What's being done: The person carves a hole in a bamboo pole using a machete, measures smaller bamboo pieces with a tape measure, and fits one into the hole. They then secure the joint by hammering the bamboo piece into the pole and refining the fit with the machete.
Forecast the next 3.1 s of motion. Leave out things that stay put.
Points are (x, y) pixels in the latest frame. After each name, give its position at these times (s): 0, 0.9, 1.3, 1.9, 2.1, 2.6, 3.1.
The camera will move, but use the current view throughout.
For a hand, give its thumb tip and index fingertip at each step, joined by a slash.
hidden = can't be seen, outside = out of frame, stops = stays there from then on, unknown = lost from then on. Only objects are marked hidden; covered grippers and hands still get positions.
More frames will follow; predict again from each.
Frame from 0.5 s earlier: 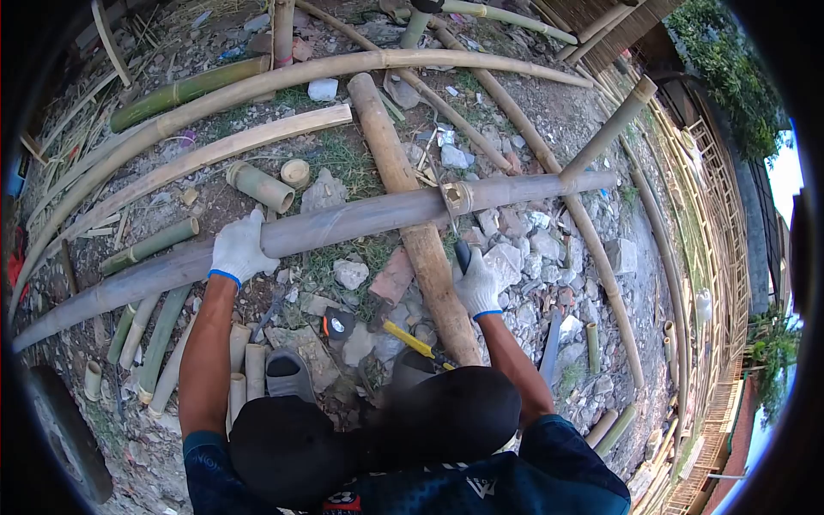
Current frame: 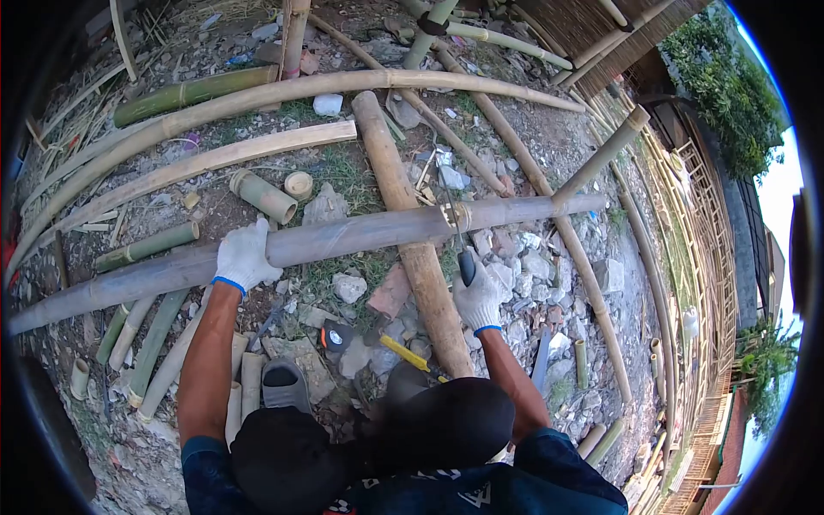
machete with dark handle: (458, 237) (455, 205) (466, 224) (559, 171) (461, 223) (470, 217) (532, 172)
right hand: (459, 274)/(467, 266) (470, 260)/(481, 250) (482, 255)/(488, 256) (529, 223)/(528, 228) (462, 272)/(470, 262) (472, 270)/(477, 265) (516, 230)/(519, 233)

